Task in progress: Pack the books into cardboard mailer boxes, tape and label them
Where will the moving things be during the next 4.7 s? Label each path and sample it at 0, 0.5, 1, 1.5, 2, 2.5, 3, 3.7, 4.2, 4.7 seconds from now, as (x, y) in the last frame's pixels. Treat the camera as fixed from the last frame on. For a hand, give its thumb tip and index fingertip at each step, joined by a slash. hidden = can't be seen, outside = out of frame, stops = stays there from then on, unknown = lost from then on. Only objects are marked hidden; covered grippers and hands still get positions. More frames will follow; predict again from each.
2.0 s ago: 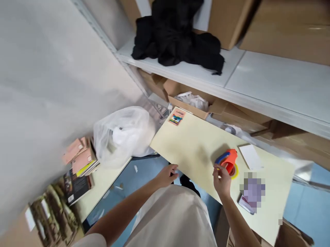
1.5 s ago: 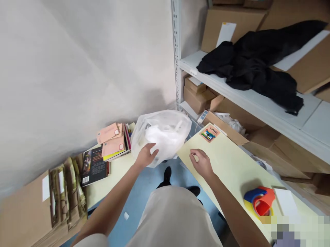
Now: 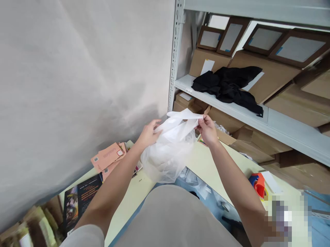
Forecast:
white foam wrapping sheet: (178, 123) (186, 131) (212, 141) (231, 159) (221, 163) (205, 155) (206, 163) (201, 164) stops
left hand: (163, 130)/(162, 123) (162, 118)/(160, 122) (194, 118)/(191, 120) (224, 148)/(220, 146) (206, 137)/(199, 139) (208, 134)/(201, 126) (213, 179)/(216, 171) (198, 172)/(205, 166) (206, 146)/(203, 140) unknown
right hand: (199, 118)/(200, 121) (219, 129)/(222, 133) (251, 156)/(254, 160) (262, 167)/(259, 171) (261, 181)/(256, 182) (236, 171)/(234, 169) (228, 181)/(232, 175) (226, 186)/(228, 180) (212, 151)/(213, 150) (211, 145)/(209, 145)

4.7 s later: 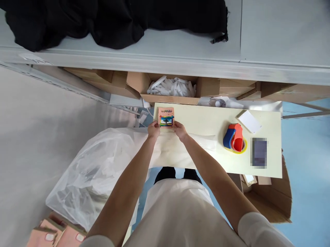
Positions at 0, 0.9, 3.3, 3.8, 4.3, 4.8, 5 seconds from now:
white foam wrapping sheet: (171, 149) (171, 149) (191, 148) (185, 147) (187, 146) (196, 146) (195, 144)
small peach book with tree picture: (166, 119) (205, 154) (215, 152) (206, 148) (206, 150) (216, 150) (208, 148)
right hand: (171, 125)/(170, 123) (210, 160)/(207, 158) (213, 162)/(206, 155) (200, 158)/(196, 155) (210, 154)/(209, 151) (211, 152)/(214, 148) (203, 152)/(205, 147)

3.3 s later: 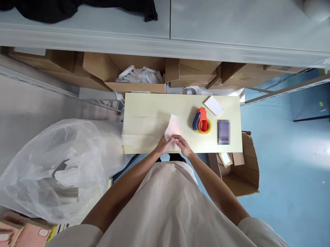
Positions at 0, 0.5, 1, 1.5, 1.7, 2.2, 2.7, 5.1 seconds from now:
white foam wrapping sheet: (161, 133) (158, 134) (161, 134) (168, 132) (167, 131) (169, 133) (165, 132) (135, 107)
small peach book with tree picture: (174, 130) (171, 130) (174, 133) (180, 130) (173, 130) (175, 132) (165, 130) (135, 107)
right hand: (176, 141)/(173, 137) (168, 140)/(165, 139) (178, 137)/(179, 135) (177, 134)/(181, 131) (172, 135)/(175, 131) (178, 138)/(180, 136) (166, 140)/(167, 137) (140, 117)/(142, 110)

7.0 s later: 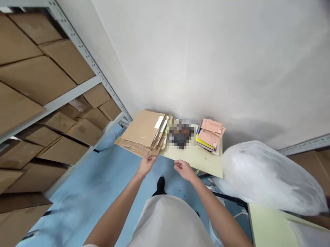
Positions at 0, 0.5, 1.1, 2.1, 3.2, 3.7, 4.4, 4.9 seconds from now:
brown cardboard mailer box: (144, 128) (142, 127) (139, 131) (155, 142) outside outside outside outside
right hand: (176, 167)/(174, 164) (148, 140)/(152, 135) (150, 136)/(152, 136) (178, 144)/(177, 140) outside outside outside outside

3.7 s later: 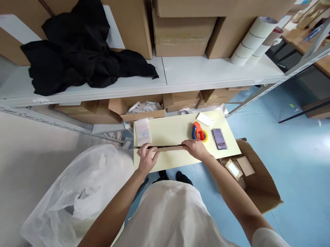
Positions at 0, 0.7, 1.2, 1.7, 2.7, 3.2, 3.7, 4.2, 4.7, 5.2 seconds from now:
brown cardboard mailer box: (165, 148) (171, 149) (171, 147) (170, 147) (169, 151) (170, 150) (169, 150) (169, 149) (170, 146) (174, 144)
left hand: (158, 152)/(156, 148) (158, 154)/(152, 158) (149, 148)/(147, 140) (155, 152)/(153, 140) (155, 158)/(154, 151) (153, 152)/(147, 146) (153, 154)/(152, 144) (155, 155)/(155, 144) (162, 154)/(161, 142) (174, 156)/(172, 144)
right hand: (183, 146)/(182, 145) (181, 142)/(184, 141) (185, 136)/(187, 138) (181, 132)/(185, 126) (187, 152)/(183, 147) (185, 147)/(182, 133) (186, 147)/(182, 139) (185, 147)/(182, 140) (187, 146)/(185, 140) (196, 136)/(195, 137)

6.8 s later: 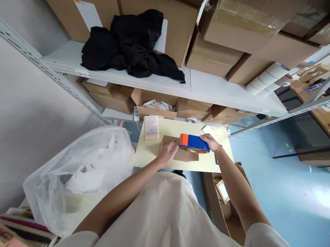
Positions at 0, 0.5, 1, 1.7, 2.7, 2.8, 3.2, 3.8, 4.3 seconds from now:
brown cardboard mailer box: (179, 152) (179, 152) (179, 152) (179, 152) (184, 145) (186, 145) (187, 144) (191, 146) (191, 148)
orange and blue tape dispenser: (194, 143) (195, 143) (189, 143) (185, 142) (221, 150) (217, 150) (211, 149) (223, 153) (221, 151)
left hand: (178, 146)/(180, 142) (181, 141)/(180, 141) (159, 140)/(155, 141) (162, 147)/(158, 139) (169, 156)/(173, 133) (169, 155)/(173, 134) (195, 161)/(195, 139) (201, 160)/(205, 146) (201, 160)/(204, 150)
right hand: (200, 136)/(203, 144) (200, 137)/(206, 145) (193, 137)/(200, 143) (189, 137)/(195, 143) (222, 144)/(226, 151) (219, 145)/(224, 151) (213, 145)/(217, 150) (222, 148)/(226, 155) (204, 147)/(204, 148)

